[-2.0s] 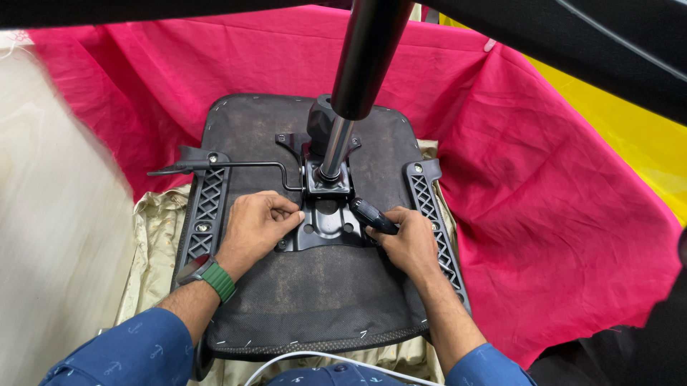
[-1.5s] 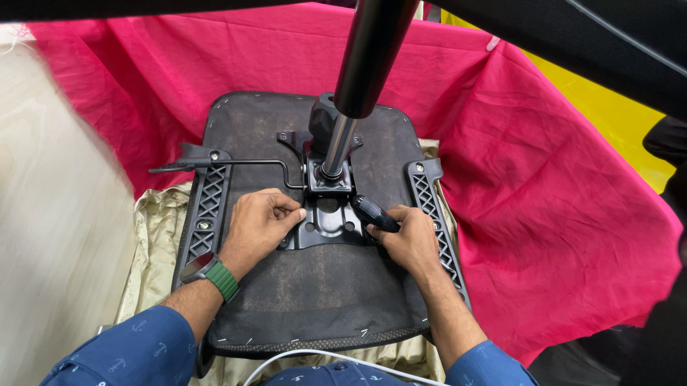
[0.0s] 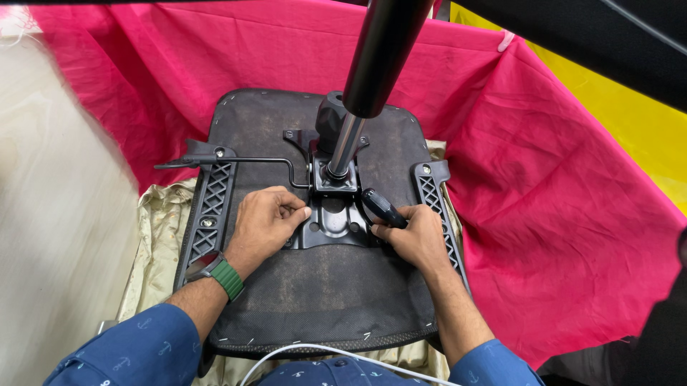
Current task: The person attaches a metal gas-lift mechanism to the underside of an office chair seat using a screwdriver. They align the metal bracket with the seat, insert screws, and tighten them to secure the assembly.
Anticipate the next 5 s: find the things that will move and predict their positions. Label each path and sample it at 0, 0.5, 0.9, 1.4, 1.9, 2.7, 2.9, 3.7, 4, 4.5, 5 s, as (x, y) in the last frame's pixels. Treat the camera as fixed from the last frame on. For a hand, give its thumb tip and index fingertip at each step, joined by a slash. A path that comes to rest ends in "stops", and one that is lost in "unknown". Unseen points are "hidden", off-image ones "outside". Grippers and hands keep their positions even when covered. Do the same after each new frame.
left hand: (308, 212)/(303, 210) (308, 210)/(303, 210) (307, 211)/(303, 210) (306, 211)/(303, 210) (304, 212)/(303, 210) (310, 213)/(303, 206) (310, 218)/(304, 204) (309, 215)/(305, 207) (308, 216)/(305, 208) (307, 215)/(304, 207) (302, 223)/(291, 222)

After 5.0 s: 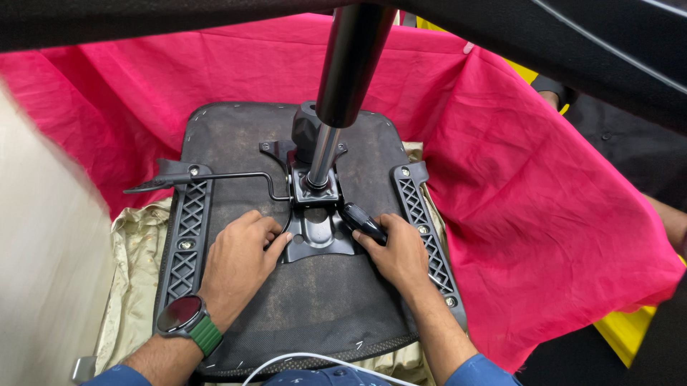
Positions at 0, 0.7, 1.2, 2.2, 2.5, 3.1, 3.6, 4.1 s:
black-handled screwdriver: (377, 233) (379, 233) (378, 234) (384, 208) (373, 198) (372, 190) (374, 198) (375, 206)
left hand: (287, 236)/(276, 236) (284, 235)/(271, 237) (283, 236)/(273, 241) (267, 236)/(266, 228) (281, 245)/(274, 230) (282, 241)/(275, 230) (276, 244)/(277, 230) (268, 247)/(263, 241)
right hand: (356, 235)/(373, 231) (357, 235)/(376, 233) (356, 236)/(374, 232) (367, 210)/(375, 215) (366, 206)/(386, 195) (367, 188)/(389, 173) (304, 162)/(314, 139) (293, 147)/(302, 170)

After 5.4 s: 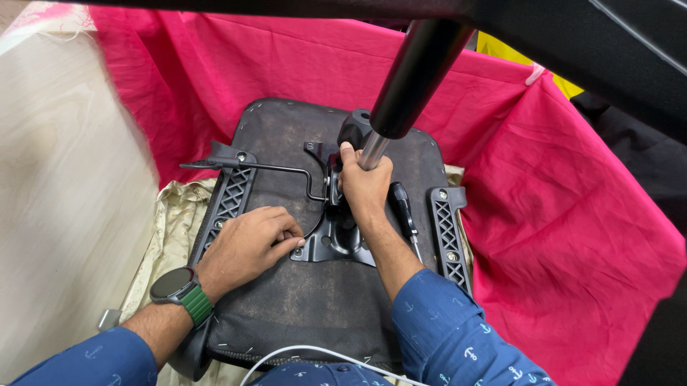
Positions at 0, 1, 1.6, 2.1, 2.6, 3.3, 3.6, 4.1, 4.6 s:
right hand: (344, 142)/(349, 173) (344, 144)/(347, 172) (342, 144)/(348, 173) (344, 142)/(345, 172) (339, 145)/(348, 177) (364, 203)/(383, 188) (366, 221)/(375, 211) (370, 229)/(375, 220) (372, 229)/(376, 220)

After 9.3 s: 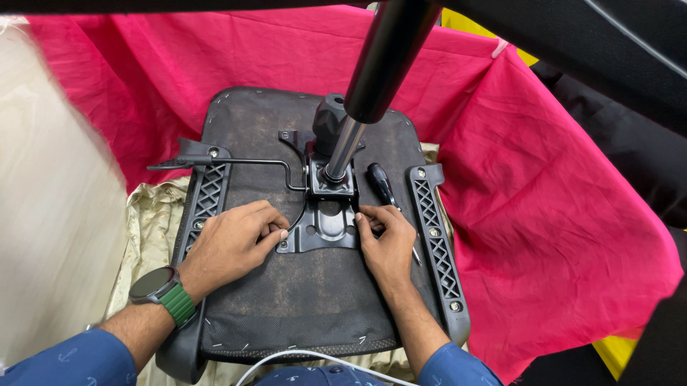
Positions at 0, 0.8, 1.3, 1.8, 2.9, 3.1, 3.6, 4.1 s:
small silver screw: hidden hidden hidden hidden (463, 258) (465, 227) (390, 215) (376, 217)
left hand: (282, 236)/(282, 229) (283, 225)/(282, 215) (294, 217)/(285, 211) (302, 210)/(287, 211) (303, 204)/(284, 207) (303, 202)/(285, 207) (306, 204)/(288, 209) (308, 203)/(291, 207)
right hand: (359, 216)/(361, 205) (403, 227)/(407, 216) (456, 283)/(459, 282) (464, 285)/(464, 294) (464, 257)/(469, 254) (462, 228)/(470, 220) (391, 213)/(396, 202) (382, 214)/(384, 201)

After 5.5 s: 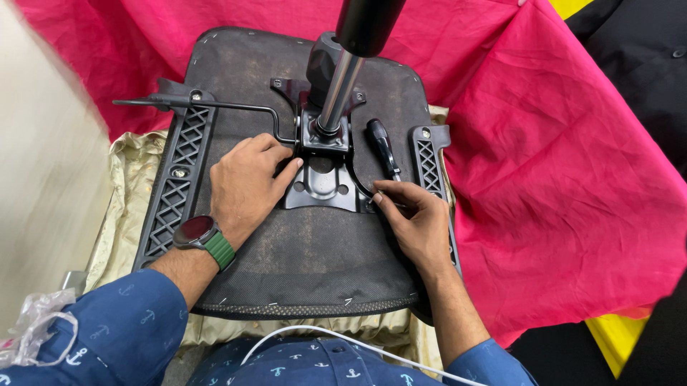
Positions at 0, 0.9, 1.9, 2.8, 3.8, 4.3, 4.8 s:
left hand: (299, 160)/(291, 154) (370, 213)/(363, 196) (366, 207)/(359, 201) stops
right hand: (378, 198)/(377, 183) (371, 204)/(374, 190) (371, 205)/(370, 193) (373, 203)/(372, 197) (371, 204)/(374, 196) (368, 204)/(375, 200) (368, 203)/(374, 201)

